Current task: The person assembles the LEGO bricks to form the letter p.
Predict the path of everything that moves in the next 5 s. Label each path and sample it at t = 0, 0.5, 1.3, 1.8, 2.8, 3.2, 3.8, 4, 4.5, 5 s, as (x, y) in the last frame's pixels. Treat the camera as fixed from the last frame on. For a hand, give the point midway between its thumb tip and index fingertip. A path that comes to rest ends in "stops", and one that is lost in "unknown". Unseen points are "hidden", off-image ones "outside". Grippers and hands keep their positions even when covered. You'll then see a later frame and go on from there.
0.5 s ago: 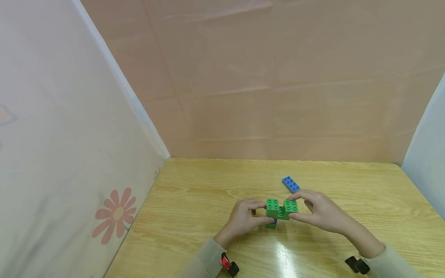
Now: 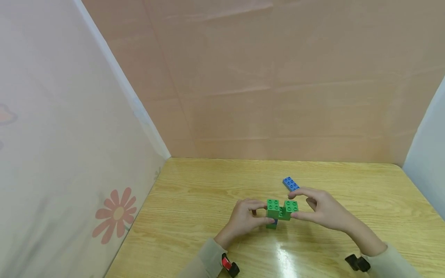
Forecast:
right hand: (295, 209) (299, 193) (298, 183) (297, 183) (297, 187) (298, 186) (300, 183) (300, 183) (297, 189) (294, 192)

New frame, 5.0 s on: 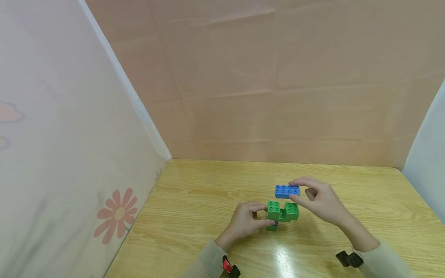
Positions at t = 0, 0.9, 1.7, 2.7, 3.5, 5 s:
blue 2x4 LEGO brick: (287, 192) (281, 204) (280, 204) (281, 204) (280, 200) (272, 183)
green and blue LEGO assembly: (278, 217) (278, 217) (278, 217) (278, 218) (278, 216) (272, 200)
left hand: (278, 219) (278, 218) (278, 218) (278, 220) (276, 224) (270, 203)
right hand: (295, 194) (290, 208) (286, 207) (289, 206) (301, 208) (288, 193)

